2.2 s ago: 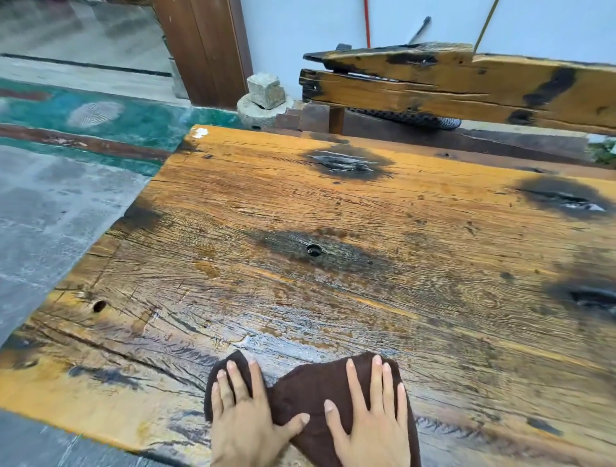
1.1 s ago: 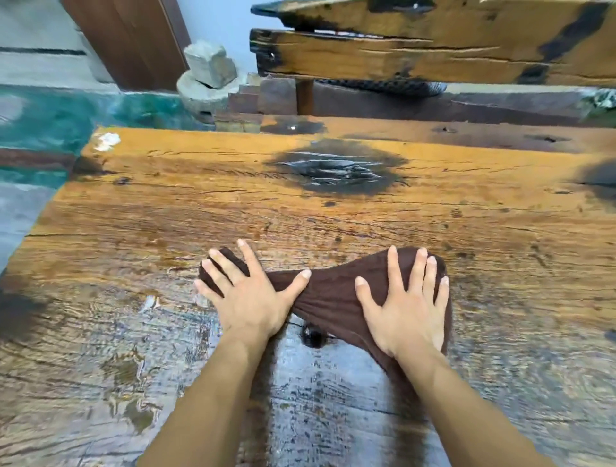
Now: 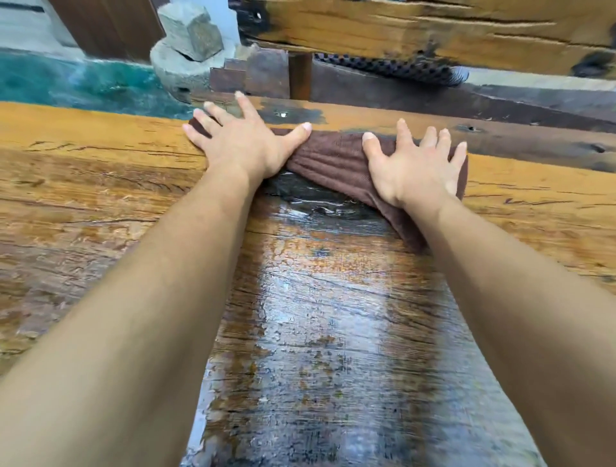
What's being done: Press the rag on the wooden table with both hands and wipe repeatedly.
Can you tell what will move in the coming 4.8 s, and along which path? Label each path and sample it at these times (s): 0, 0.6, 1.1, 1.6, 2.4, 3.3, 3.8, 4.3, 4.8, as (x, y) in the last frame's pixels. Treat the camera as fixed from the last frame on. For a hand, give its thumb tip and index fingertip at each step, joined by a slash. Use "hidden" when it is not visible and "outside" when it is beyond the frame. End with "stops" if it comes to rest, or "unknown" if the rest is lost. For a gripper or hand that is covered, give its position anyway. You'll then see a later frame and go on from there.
dark brown rag: (334, 164) (327, 193) (260, 339) outside hidden hidden hidden outside outside
left hand: (310, 123)/(234, 93) (298, 168)/(210, 135) (219, 323)/(125, 254) outside unknown
right hand: (370, 138)/(405, 123) (357, 194)/(390, 155) (289, 348)/(332, 280) outside unknown

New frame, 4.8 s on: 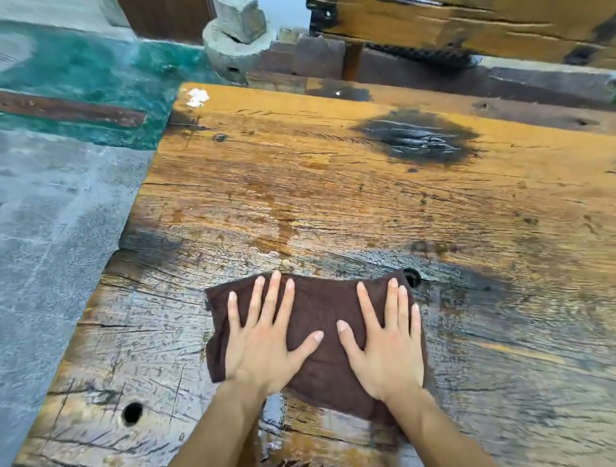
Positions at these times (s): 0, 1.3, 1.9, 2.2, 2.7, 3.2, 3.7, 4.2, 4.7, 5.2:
dark brown rag: (320, 337) (318, 126) (302, 158) (289, 220) (271, 324) (251, 434) outside outside (242, 397) (255, 243)
left hand: (318, 333)/(288, 284) (315, 109)/(298, 84) (299, 158)/(284, 127) (286, 221)/(272, 182) (265, 334)/(256, 284) (243, 453)/(234, 388) outside outside/(205, 460) (233, 374)/(222, 324) (251, 220)/(242, 187)
right hand: (344, 323)/(364, 285) (329, 108)/(346, 91) (314, 152)/(333, 129) (303, 218)/(325, 188) (287, 329)/(316, 288) (272, 442)/(305, 384) outside/(296, 463) outside/(293, 459) (261, 383)/(292, 335) (271, 228)/(299, 198)

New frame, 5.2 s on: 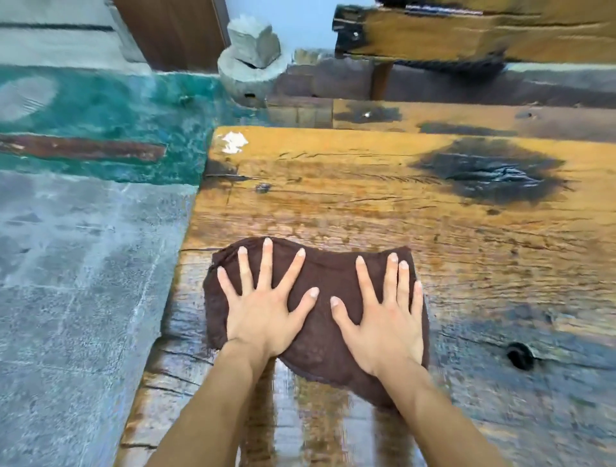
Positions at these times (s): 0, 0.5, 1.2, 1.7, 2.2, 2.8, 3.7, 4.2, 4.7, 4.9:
dark brown rag: (321, 316) (310, 185) (310, 162) (291, 223) (252, 367) outside outside (227, 441) (254, 236) (267, 186)
left hand: (314, 289)/(298, 248) (306, 163)/(295, 137) (307, 149)/(297, 125) (296, 231)/(279, 188) (259, 391)/(239, 319) outside outside (215, 415)/(201, 360) (244, 211)/(233, 178) (254, 162)/(245, 136)
right hand: (337, 297)/(365, 256) (320, 166)/(344, 140) (319, 149)/(339, 124) (305, 220)/(329, 186) (269, 367)/(301, 311) outside outside (247, 411)/(280, 358) (259, 208)/(284, 177) (267, 164)/(290, 138)

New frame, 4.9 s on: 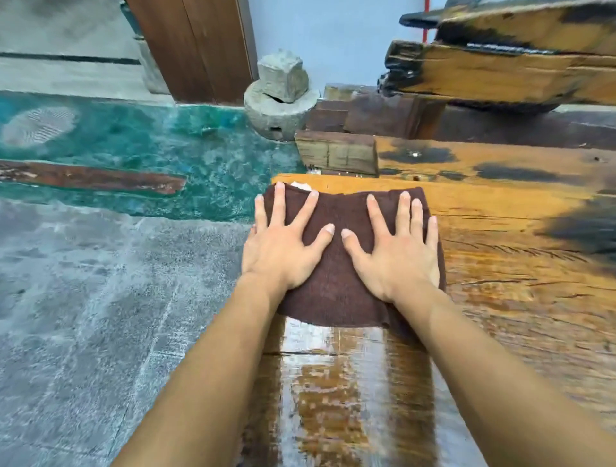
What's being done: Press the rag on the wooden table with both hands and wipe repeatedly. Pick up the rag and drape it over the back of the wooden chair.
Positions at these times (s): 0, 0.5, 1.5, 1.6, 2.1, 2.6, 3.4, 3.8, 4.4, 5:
dark brown rag: (344, 256) (342, 218) outside outside outside hidden hidden hidden hidden hidden
left hand: (330, 226)/(315, 191) (332, 184)/(318, 162) outside outside unknown
right hand: (348, 230)/(373, 194) (348, 190)/(371, 167) outside outside outside unknown

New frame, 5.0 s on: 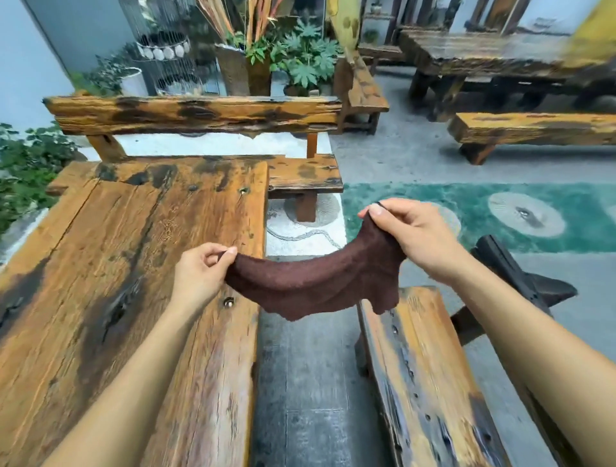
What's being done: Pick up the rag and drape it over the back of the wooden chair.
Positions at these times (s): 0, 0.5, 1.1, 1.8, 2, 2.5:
dark brown rag: (318, 283) (334, 160) (347, 92) (328, 103) (324, 104) (323, 145)
left hand: (235, 251)/(236, 259) (314, 149)/(312, 153) (351, 85)/(353, 85) (315, 93)/(316, 95) (308, 100)/(308, 102) (305, 158)/(308, 153)
right hand: (373, 208)/(361, 219) (348, 111)/(344, 119) (349, 89)/(348, 89) (341, 107)/(344, 104) (338, 106)/(339, 102) (339, 154)/(338, 154)

